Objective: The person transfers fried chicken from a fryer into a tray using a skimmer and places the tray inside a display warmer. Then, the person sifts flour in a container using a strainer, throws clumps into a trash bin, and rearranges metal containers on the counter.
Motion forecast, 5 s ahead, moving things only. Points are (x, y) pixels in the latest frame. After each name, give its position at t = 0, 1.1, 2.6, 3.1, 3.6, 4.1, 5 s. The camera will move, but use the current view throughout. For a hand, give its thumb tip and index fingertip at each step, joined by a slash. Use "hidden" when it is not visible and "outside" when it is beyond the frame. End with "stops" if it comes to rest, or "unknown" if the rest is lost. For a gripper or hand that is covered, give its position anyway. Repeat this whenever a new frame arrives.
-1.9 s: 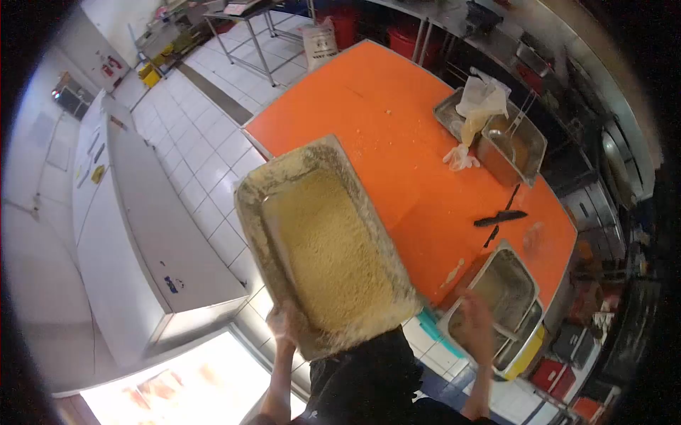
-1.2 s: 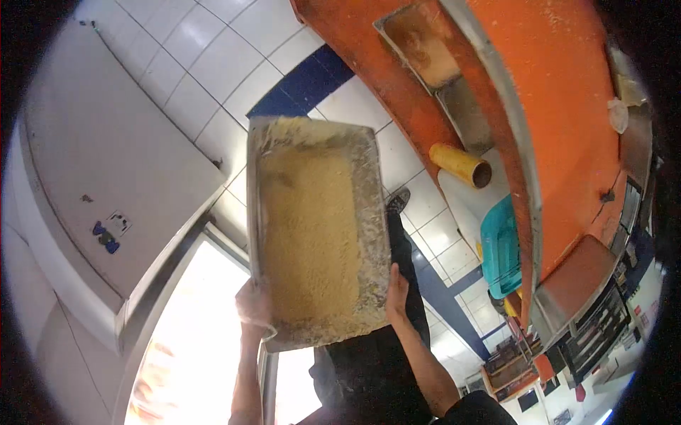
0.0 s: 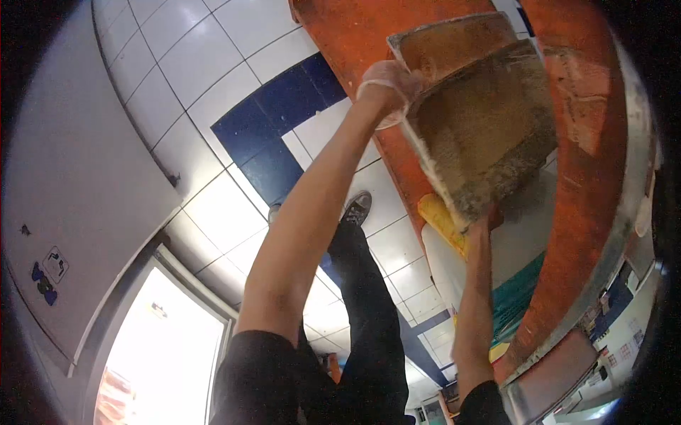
square steel pan with whisk and tongs: (553, 377) (553, 377) (581, 359) (612, 332) stops
empty rectangular steel pan: (540, 404) (540, 404) (551, 394) hidden hidden (655, 238) (654, 237)
left hand: (416, 85)/(397, 84) (241, 320)/(246, 319) (596, 365)/(595, 360) unknown
right hand: (487, 186)/(483, 182) outside/(402, 403) (523, 411)/(523, 410) (636, 326)/(635, 323) unknown

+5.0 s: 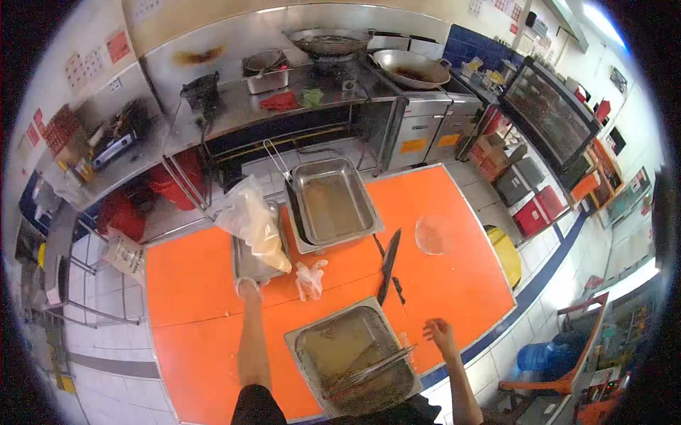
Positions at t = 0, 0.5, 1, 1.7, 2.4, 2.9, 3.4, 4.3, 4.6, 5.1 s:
shallow steel tray: (259, 250) (242, 232) (329, 206) stops
plastic bag of yellowish powder: (253, 223) (245, 192) (347, 167) (349, 168) (349, 168) (349, 168) (355, 161) (363, 154) (351, 169) (343, 171)
black kitchen knife: (388, 266) (388, 266) (388, 266) (395, 274) (328, 213) (331, 217) stops
crumpled clear plastic glove: (310, 278) (310, 278) (310, 278) (310, 279) (278, 278) (342, 225) (324, 273) (283, 380) (292, 408) outside
round clear plastic container: (433, 235) (433, 235) (433, 235) (433, 235) (433, 235) (433, 235) (433, 235) (433, 235) (433, 235) (431, 257)
left hand: (246, 274)/(243, 272) (229, 260)/(230, 257) (317, 233)/(320, 234) (319, 281)/(318, 277) (281, 271)/(285, 277) (361, 219)/(355, 216) (360, 211)/(349, 213) (299, 394)/(294, 389) (298, 424)/(295, 420) outside
right hand: (433, 323)/(428, 325) (420, 314)/(416, 318) (434, 321)/(433, 325) (410, 299)/(416, 298) (346, 235)/(354, 228) (455, 317)/(454, 317) (465, 326)/(464, 326) (383, 182)/(385, 172) (374, 197)/(377, 184) (438, 281)/(442, 276)

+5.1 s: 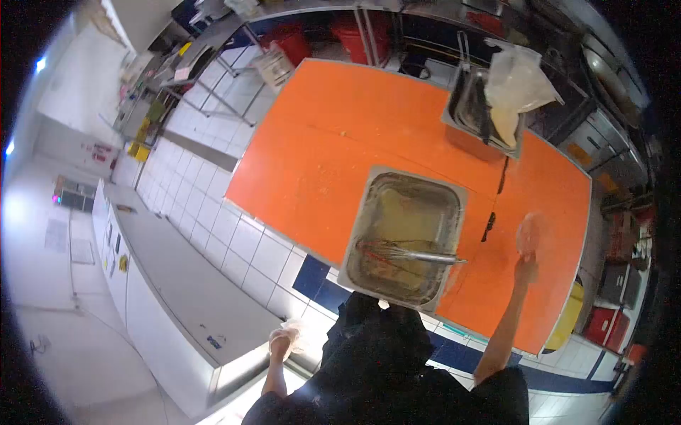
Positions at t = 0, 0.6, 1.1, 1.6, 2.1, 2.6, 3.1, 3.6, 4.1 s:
crumpled clear plastic glove: (289, 333) (289, 312) (282, 360) (285, 353) (416, 365) (490, 417) outside outside (574, 399)
round clear plastic container: (533, 234) (355, 339) (346, 269) hidden hidden hidden hidden hidden hidden
left hand: (291, 335)/(289, 331) (287, 321)/(285, 318) (284, 361)/(285, 360) (282, 357)/(282, 356) (423, 373)/(430, 361) (481, 420)/(483, 413) outside outside (586, 363)/(583, 362)
right hand: (524, 252)/(529, 252) (355, 351)/(359, 351) (337, 283)/(342, 283) (325, 329)/(331, 327) (398, 391)/(413, 377) outside outside outside (573, 407)/(572, 402)

